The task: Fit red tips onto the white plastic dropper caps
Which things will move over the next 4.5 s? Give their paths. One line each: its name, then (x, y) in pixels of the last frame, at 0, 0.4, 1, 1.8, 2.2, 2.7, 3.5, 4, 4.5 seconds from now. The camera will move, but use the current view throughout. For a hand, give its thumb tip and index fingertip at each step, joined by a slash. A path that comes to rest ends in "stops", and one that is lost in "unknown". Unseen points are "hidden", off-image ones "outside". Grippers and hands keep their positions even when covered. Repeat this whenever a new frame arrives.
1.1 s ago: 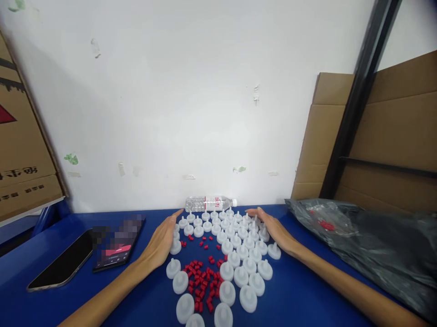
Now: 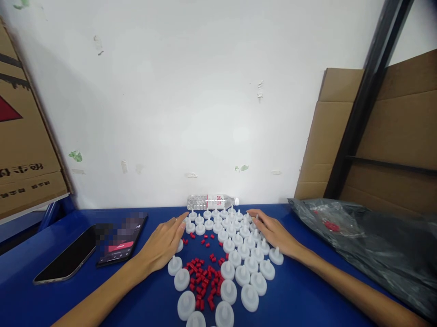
left hand: (183, 224)/(189, 213) (183, 225)/(189, 214) (184, 225)/(189, 214) (182, 220)/(186, 210) (182, 222)/(187, 211) (183, 222)/(187, 211) (183, 222)/(187, 212) (184, 222)/(188, 212) (176, 221)/(181, 206)

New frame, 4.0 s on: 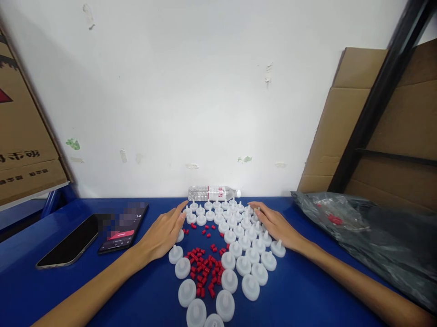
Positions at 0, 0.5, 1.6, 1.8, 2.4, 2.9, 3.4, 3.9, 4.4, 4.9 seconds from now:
white plastic dropper cap: (175, 254) (175, 254) (175, 254) (178, 254) (206, 241) (228, 272) (240, 243) (242, 247) (243, 249) (247, 255)
left hand: (184, 213)/(188, 202) (176, 211)/(181, 196) (184, 239)/(164, 251) (176, 240)/(164, 249) (195, 243)/(191, 253) (207, 274)/(213, 275) (189, 238)/(191, 244) (192, 248)/(192, 258) (184, 241)/(185, 250) (194, 233)/(203, 227)
right hand: (256, 211)/(248, 205) (257, 211)/(248, 204) (272, 200)/(259, 200) (276, 198)/(263, 198) (259, 230)/(252, 220) (238, 305)/(221, 287) (249, 263)/(226, 250) (250, 255)/(232, 251) (247, 263)/(232, 256) (244, 267)/(242, 265)

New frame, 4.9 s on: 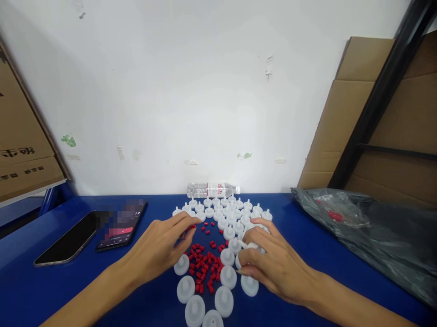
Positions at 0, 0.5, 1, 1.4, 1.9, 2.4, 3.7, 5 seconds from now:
white plastic dropper cap: (246, 252) (244, 262) (239, 260) (238, 266) (236, 276) (244, 246) (275, 211) (275, 211)
white plastic dropper cap: (182, 264) hidden hidden hidden hidden hidden (201, 248) (241, 256)
small red tip: hidden hidden hidden hidden (222, 266) (232, 249) hidden (278, 204)
left hand: (192, 230)/(201, 224) (200, 246)/(210, 240) (209, 259)/(222, 254) (216, 266)/(225, 259) (217, 268)/(224, 274) (209, 258)/(210, 265) (190, 245)/(188, 255) (199, 243)/(207, 244)
right hand: (243, 264)/(241, 262) (244, 266)/(242, 260) (238, 273)/(235, 252) (240, 279)/(235, 255) (239, 286)/(231, 265) (248, 255)/(237, 247) (264, 211)/(260, 205) (239, 266)/(237, 247)

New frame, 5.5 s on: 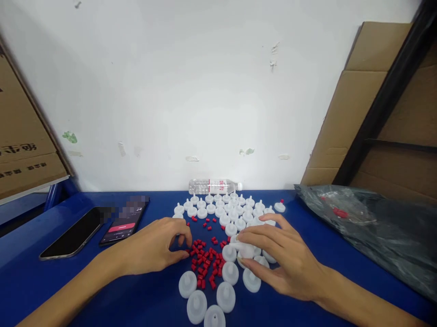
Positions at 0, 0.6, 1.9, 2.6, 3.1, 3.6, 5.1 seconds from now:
white plastic dropper cap: (245, 251) (244, 254) (237, 263) (241, 274) (245, 251) (275, 202) (283, 217)
white plastic dropper cap: (188, 284) (188, 284) (188, 284) (188, 284) (188, 284) (188, 284) (224, 268)
small red tip: hidden hidden (222, 256) (223, 269) (231, 256) (271, 203) (286, 211)
left hand: (188, 252)/(187, 249) (200, 237)/(204, 239) (220, 261)/(227, 246) (224, 271)/(229, 272) (210, 269)/(207, 286) (189, 256)/(176, 266) (216, 266)/(210, 270)
right hand: (245, 258)/(241, 243) (245, 258)/(236, 242) (243, 275)/(235, 252) (248, 286)/(238, 259) (259, 257)/(239, 247) (270, 202)/(265, 196) (240, 313)/(220, 294)

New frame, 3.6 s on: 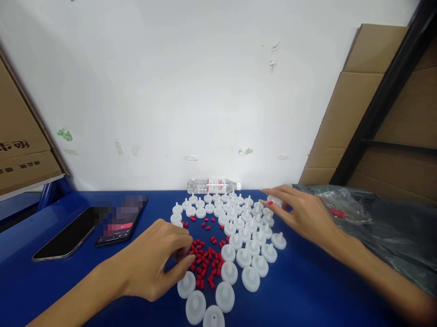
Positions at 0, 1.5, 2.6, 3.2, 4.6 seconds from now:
white plastic dropper cap: (274, 202) (282, 216) stops
white plastic dropper cap: (186, 285) (223, 268) (257, 246) (248, 252) (242, 256)
small red tip: (270, 203) (285, 210) stops
left hand: (188, 256)/(175, 267) (216, 266)/(209, 271) (187, 246)/(193, 248) (190, 246)/(189, 251) (210, 246)/(215, 246)
right hand: (269, 202)/(265, 196) (240, 313)/(220, 295) (258, 248)/(252, 250) (248, 260)/(243, 254) (248, 270)/(240, 264)

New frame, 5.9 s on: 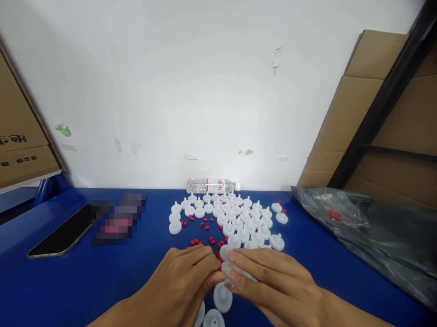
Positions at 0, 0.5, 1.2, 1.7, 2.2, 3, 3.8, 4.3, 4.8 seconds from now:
white plastic dropper cap: (236, 272) (262, 217) (288, 227) (286, 227) stops
white plastic dropper cap: (199, 313) (199, 313) (199, 313) (199, 313) (199, 313) (192, 316) (190, 326) (191, 321) (190, 326)
small red tip: (220, 268) (253, 221) (290, 218) (289, 219) stops
left hand: (217, 271)/(218, 282) (190, 232)/(198, 240) (186, 240)/(184, 246) (186, 248)/(185, 254) (184, 245)/(184, 249) (188, 235)/(189, 241) (190, 236)/(190, 242) stops
right hand: (243, 287)/(231, 278) (264, 222)/(256, 222) (290, 222)/(292, 224) (256, 266)/(246, 256) (216, 322)/(190, 318) outside/(191, 320) outside outside/(187, 324) outside

